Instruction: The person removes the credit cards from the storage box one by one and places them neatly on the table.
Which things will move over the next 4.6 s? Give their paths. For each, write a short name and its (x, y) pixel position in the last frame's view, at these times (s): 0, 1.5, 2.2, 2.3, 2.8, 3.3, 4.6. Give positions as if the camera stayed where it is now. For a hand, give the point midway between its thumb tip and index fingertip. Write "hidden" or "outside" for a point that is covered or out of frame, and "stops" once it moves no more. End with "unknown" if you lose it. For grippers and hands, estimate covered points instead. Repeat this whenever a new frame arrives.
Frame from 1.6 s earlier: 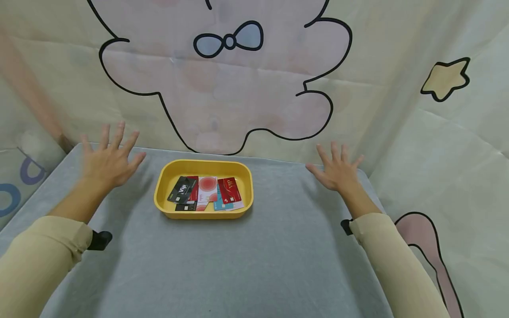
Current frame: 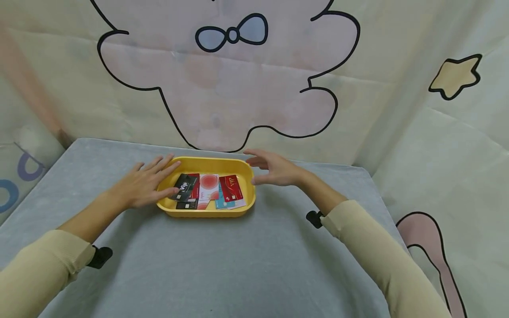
right hand: (248, 167) (228, 176) (227, 178) (226, 179) (225, 180) (226, 183) (227, 187)

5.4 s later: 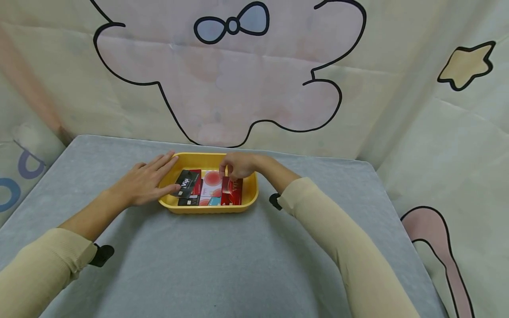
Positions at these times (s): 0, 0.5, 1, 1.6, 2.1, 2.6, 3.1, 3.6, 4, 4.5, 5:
red VIP card: (231, 191) (233, 174) (250, 158) (270, 156) (275, 162) (272, 168) stops
right hand: (229, 181) (235, 161) (256, 148) (282, 148) (287, 156) (284, 162) (286, 163) (285, 165) (285, 164) (277, 152) (247, 147)

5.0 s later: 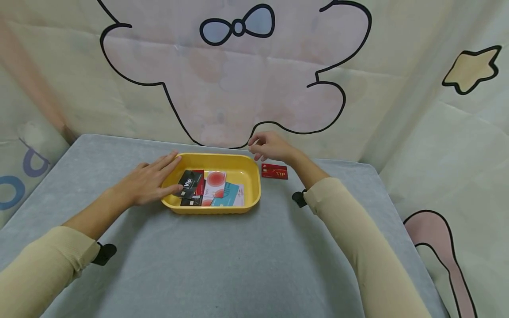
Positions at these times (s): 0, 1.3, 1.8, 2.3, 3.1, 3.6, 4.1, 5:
white card with red circles: (215, 185) (215, 185) (215, 185) (214, 189) (211, 194) (211, 194) (210, 192) (227, 176)
right hand: (251, 148) (217, 170) (216, 173) (212, 178) (212, 181) (212, 183) (211, 180) (230, 163)

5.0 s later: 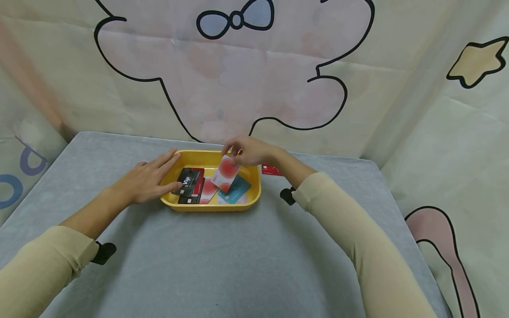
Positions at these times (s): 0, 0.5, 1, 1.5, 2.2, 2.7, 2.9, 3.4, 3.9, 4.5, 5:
white card with red circles: (226, 173) (246, 159) (269, 152) (295, 158) (304, 169) stops
right hand: (229, 160) (252, 146) (281, 144) (306, 151) (315, 163) (317, 165) (316, 166) (316, 165) (317, 163) (279, 140) (250, 149)

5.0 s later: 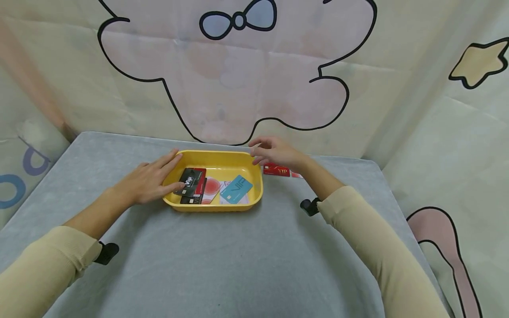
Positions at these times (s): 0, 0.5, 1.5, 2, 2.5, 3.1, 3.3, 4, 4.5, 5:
blue VIP card: (236, 189) (236, 189) (236, 190) (229, 192) stops
right hand: (252, 149) (238, 165) (233, 170) (228, 176) (227, 178) (225, 177) (224, 177) (219, 177) (219, 178) (225, 181)

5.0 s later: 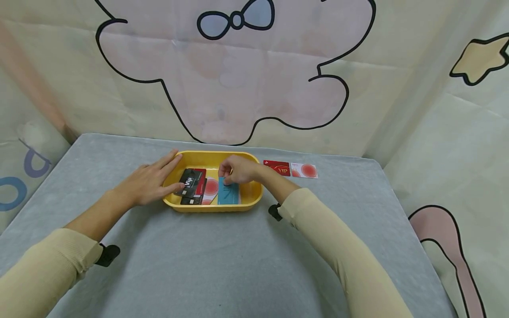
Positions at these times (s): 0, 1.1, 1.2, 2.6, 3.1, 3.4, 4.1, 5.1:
blue VIP card: (228, 191) (233, 172) (237, 169) (279, 165) (279, 178) (279, 180) stops
right hand: (225, 181) (240, 161) (244, 158) (293, 161) (291, 174) (290, 176) (289, 182) (287, 176)

